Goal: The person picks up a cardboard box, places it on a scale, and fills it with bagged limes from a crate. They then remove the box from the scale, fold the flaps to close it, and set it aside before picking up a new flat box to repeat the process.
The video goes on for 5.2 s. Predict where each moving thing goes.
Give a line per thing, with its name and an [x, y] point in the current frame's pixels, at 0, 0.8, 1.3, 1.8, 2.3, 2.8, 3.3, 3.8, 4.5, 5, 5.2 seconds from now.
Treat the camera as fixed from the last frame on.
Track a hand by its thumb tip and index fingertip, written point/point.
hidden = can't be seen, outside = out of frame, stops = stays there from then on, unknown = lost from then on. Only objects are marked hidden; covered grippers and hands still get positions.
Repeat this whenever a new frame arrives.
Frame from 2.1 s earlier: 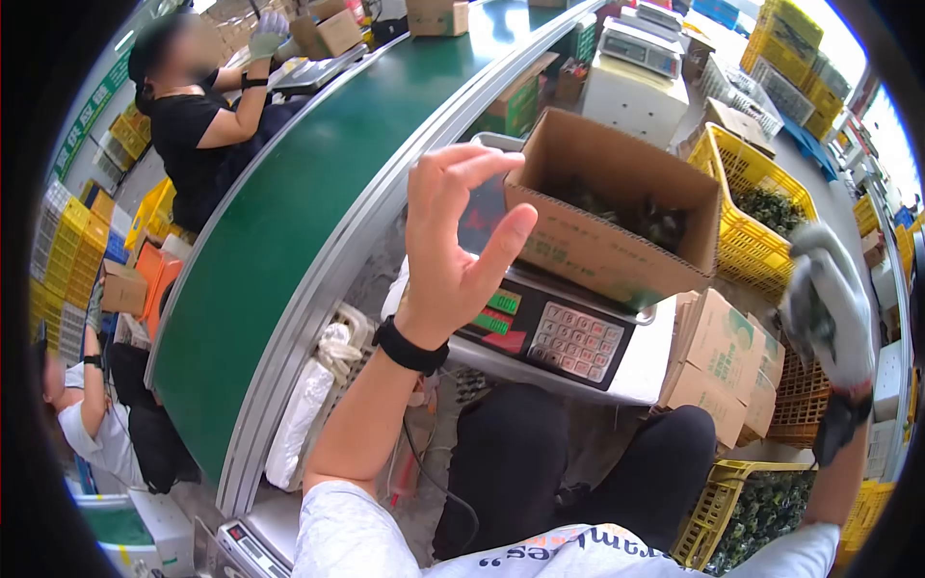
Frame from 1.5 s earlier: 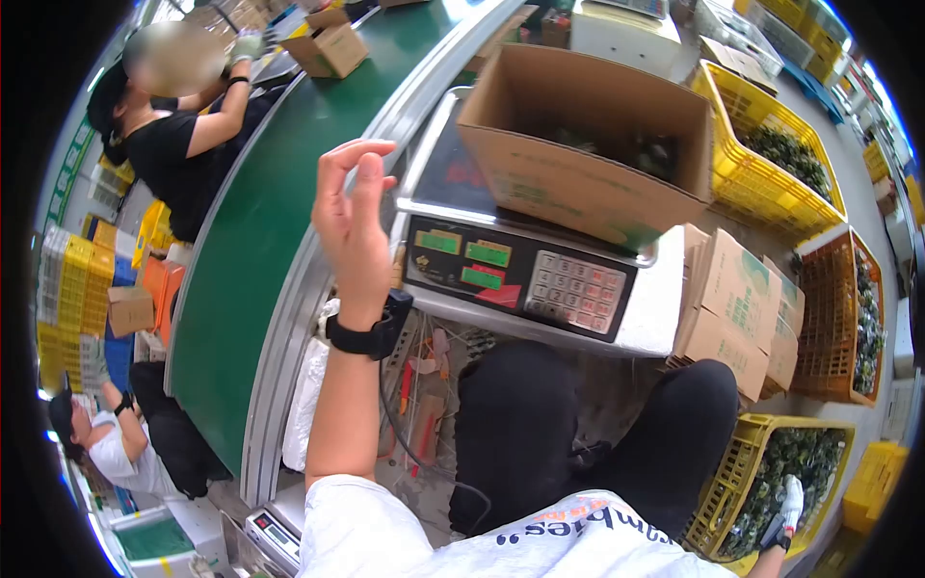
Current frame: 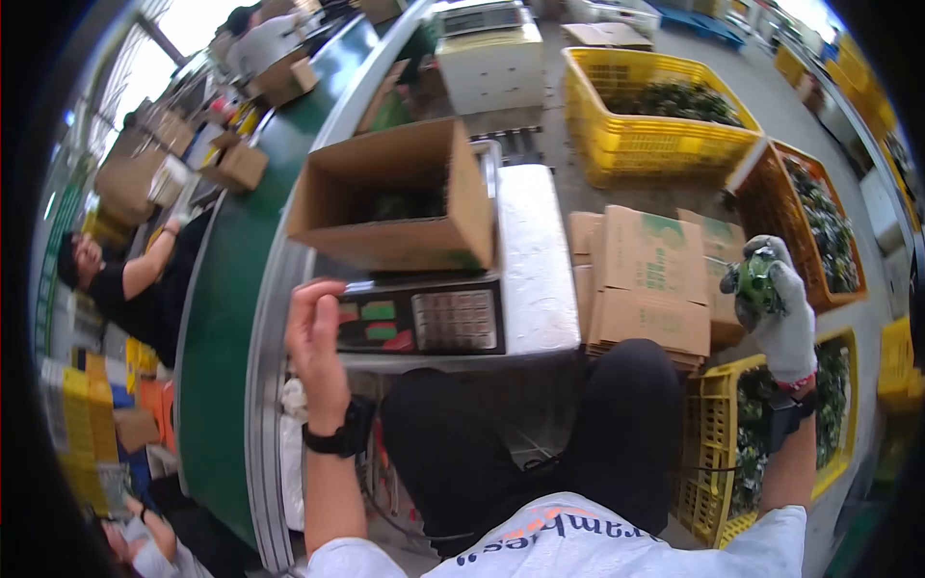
printed cardboard box: [393, 199] [393, 199] [393, 199] [393, 199] [387, 199] [414, 201] [402, 217] [390, 215] [396, 207] stops
bagged lime: [756, 283] [450, 183] [450, 183] [450, 183] [450, 183] hidden hidden hidden hidden hidden hidden
bagged lime: hidden hidden hidden hidden hidden hidden hidden [357, 224] [409, 227] [722, 237] hidden
left hand: [325, 297]/[340, 292] [250, 334]/[266, 325] [253, 247]/[272, 244] [259, 229]/[274, 221] [488, 435]/[489, 395] [402, 355]/[384, 297] [391, 284]/[366, 255] [382, 265]/[362, 238] [382, 277]/[353, 240] [437, 386]/[431, 341] [358, 467]/[397, 458]
right hand: [780, 263]/[754, 248] [525, 106]/[503, 78] [541, 186]/[534, 162] [499, 136]/[486, 119] [362, 159]/[348, 149] [412, 222]/[361, 182] [417, 223]/[395, 207] [374, 221]/[372, 216] [442, 213]/[440, 211] [716, 247]/[706, 223] [793, 337]/[789, 336]

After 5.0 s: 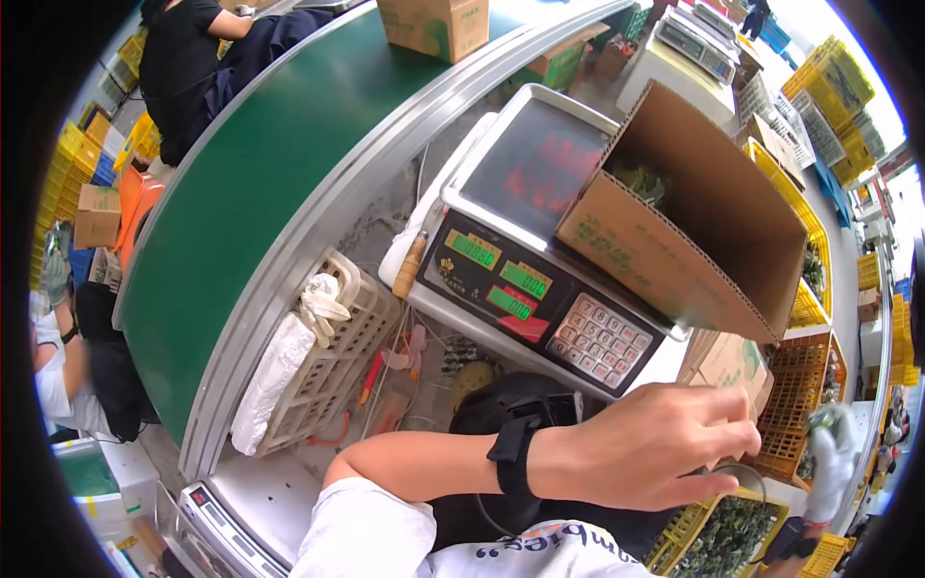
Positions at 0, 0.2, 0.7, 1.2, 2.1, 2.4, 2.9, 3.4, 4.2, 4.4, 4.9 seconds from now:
bagged lime: hidden hidden hidden hidden hidden [732, 525] [732, 504] [875, 345] hidden hidden hidden
left hand: [724, 486]/[748, 448] outside/[751, 567] unknown
right hand: [821, 434]/[824, 414] [775, 494]/[771, 491] [712, 479]/[714, 475] [700, 540]/[711, 538] [697, 536]/[709, 519] [735, 521]/[732, 526] [732, 500]/[737, 499] [889, 358]/[894, 315] [693, 200]/[676, 185] [687, 187]/[678, 172] [657, 179]/[651, 173]

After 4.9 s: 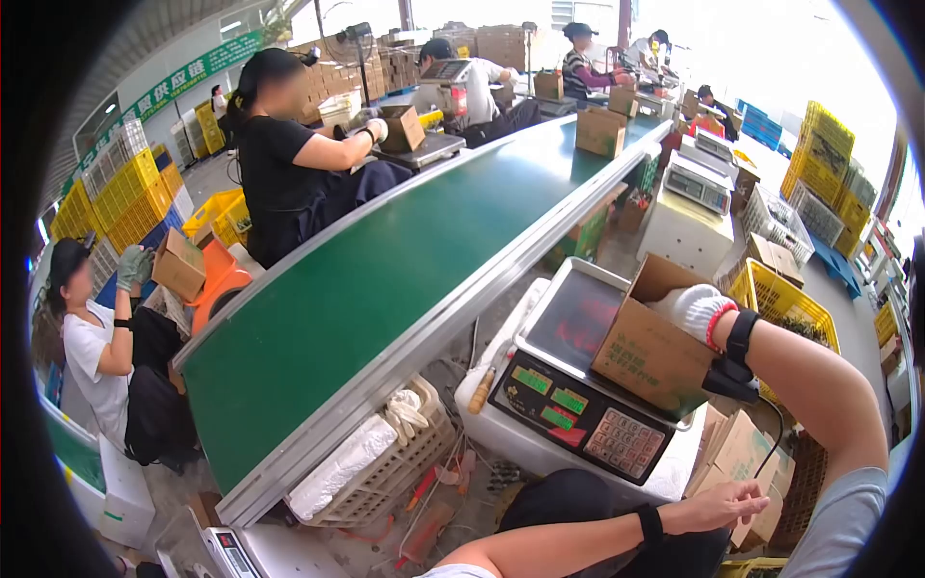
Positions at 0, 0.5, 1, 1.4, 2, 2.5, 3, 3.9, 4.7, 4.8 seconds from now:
printed cardboard box: [659, 341] [659, 341] [659, 341] [659, 341] [659, 341] [659, 341] [659, 341] [673, 354] [342, 262] [335, 262]
bagged lime: hidden hidden [684, 311] [698, 300] [767, 345] hidden hidden hidden hidden hidden
left hand: [767, 497]/[754, 512] [766, 494]/[756, 506] [764, 492]/[754, 505] [764, 491]/[752, 505] [764, 497]/[751, 508] [775, 503]/[764, 515] [587, 275]/[591, 284] [642, 338]/[631, 309] [331, 268]/[306, 294] [330, 263]/[309, 298]
right hand: [654, 318]/[652, 315] [656, 328]/[651, 326] [707, 305]/[706, 295] [728, 288]/[725, 278] [798, 336]/[791, 325] unknown

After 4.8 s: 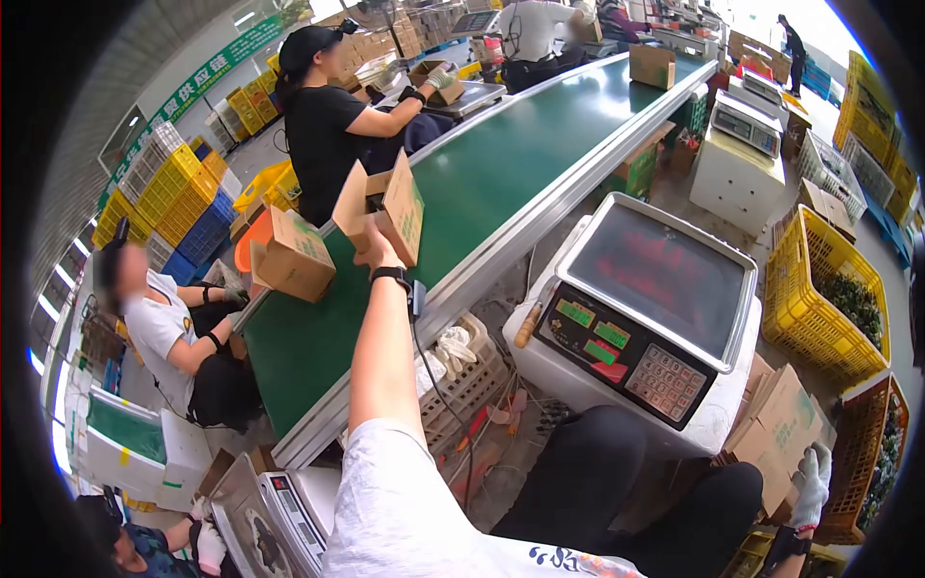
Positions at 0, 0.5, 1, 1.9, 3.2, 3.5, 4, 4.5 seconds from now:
printed cardboard box: [382, 211] [624, 75] [624, 75] [624, 75] [624, 75] [624, 75] hidden hidden
printed cardboard box: [776, 433] [776, 433] [787, 431] [816, 434] [817, 447] [825, 459] [813, 482] [809, 478]
left hand: [375, 212]/[360, 247] [413, 202]/[410, 203] [801, 430]/[789, 423] [829, 392]/[803, 346] [813, 455]/[805, 425] [818, 458]/[813, 427] [804, 463]/[831, 437] [790, 483]/[828, 464]
right hand: [813, 454]/[814, 444] [779, 454]/[812, 451] [786, 443]/[814, 443] [825, 451]/[833, 431] [858, 469]/[865, 438] [828, 466]/[843, 452] [809, 519]/[824, 481] outside

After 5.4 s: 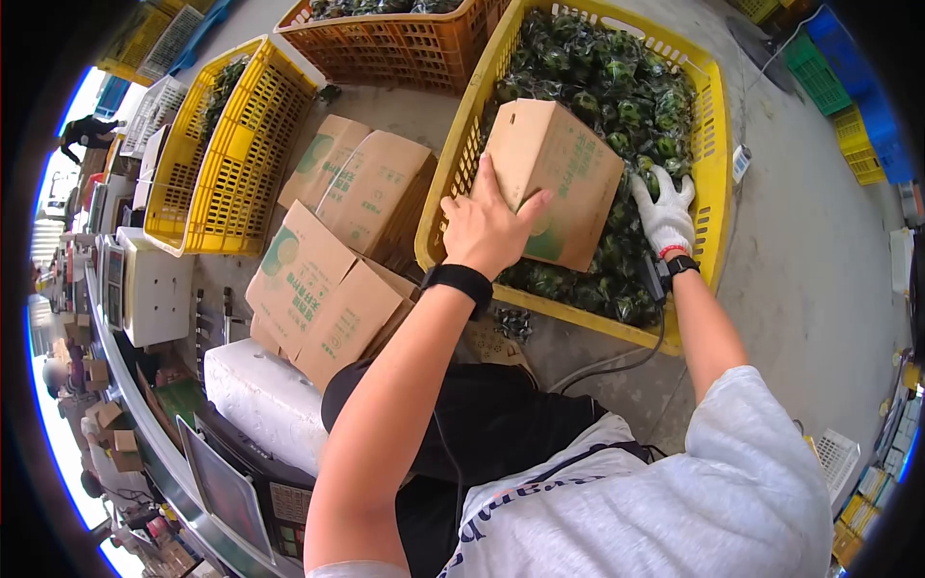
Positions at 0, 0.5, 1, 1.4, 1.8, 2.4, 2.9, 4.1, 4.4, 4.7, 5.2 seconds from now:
printed cardboard box: [552, 182] [541, 184] [549, 162] [289, 240] [193, 538] [216, 559] [215, 575] [209, 534] stops
handful of bagged limes: [658, 179] [615, 187] [662, 175] [119, 439] [184, 536] [205, 558] hidden hidden hidden hidden hidden
bagged lime: hidden hidden hidden hidden hidden hidden hidden hidden [185, 558] [163, 563] [150, 426]
left hand: [547, 193]/[478, 153] [511, 184]/[461, 170] [469, 188]/[510, 204] [258, 375]/[350, 313] [239, 540]/[217, 494] [213, 538]/[215, 504] [221, 525]/[226, 497] [221, 541]/[225, 510] [221, 537]/[226, 507] [221, 536]/[227, 507] [224, 538]/[233, 511]
right hand: [635, 182]/[660, 165] [606, 178]/[593, 173] [618, 133]/[587, 97] [250, 549]/[127, 459] [198, 564]/[180, 553] [208, 545]/[199, 538] [182, 570]/[174, 556] [192, 534]/[195, 535] [183, 564]/[180, 558] [153, 565]/[149, 563] [115, 424]/[113, 418]

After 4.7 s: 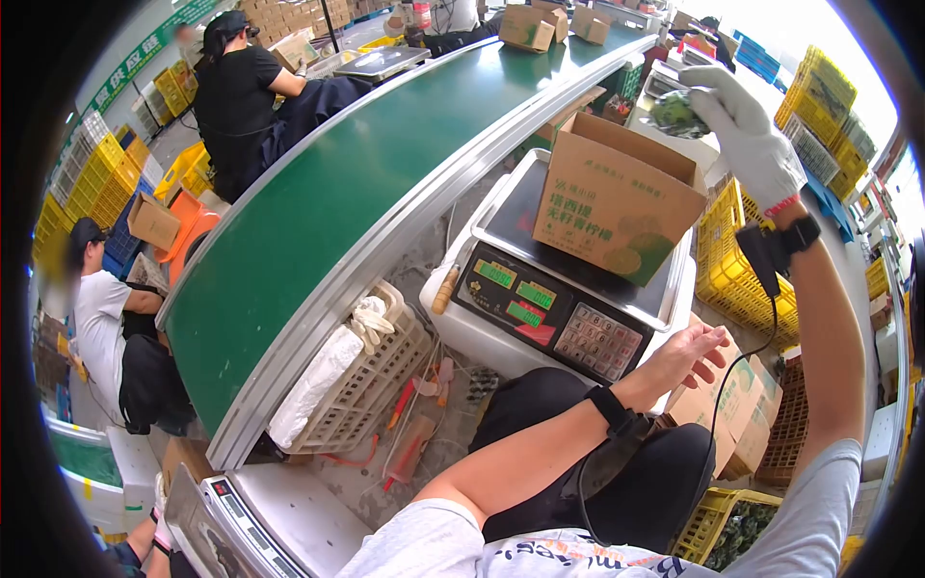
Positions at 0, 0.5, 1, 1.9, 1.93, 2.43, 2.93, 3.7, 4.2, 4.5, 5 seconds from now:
printed cardboard box: [619, 199] [619, 199] [619, 199] [640, 227] [641, 227] [432, 138] [310, 173] hidden hidden hidden hidden
bagged lime: [675, 114] [835, 408] hidden hidden hidden hidden hidden hidden hidden hidden hidden
left hand: [720, 325]/[724, 346] [729, 341]/[729, 362] [542, 141]/[546, 142] [592, 200]/[580, 211] [603, 201]/[585, 210] [384, 163]/[415, 171] [309, 158]/[327, 165] [551, 174]/[549, 166] [757, 458]/[751, 450] [760, 469]/[753, 461] [763, 456]/[754, 453]
right hand: [697, 102]/[684, 85] [855, 399]/[854, 384] [767, 372]/[786, 314] [668, 285]/[680, 260] [671, 287]/[683, 262] [734, 335]/[748, 294] [773, 473]/[776, 472] [742, 558]/[746, 554] outside outside outside

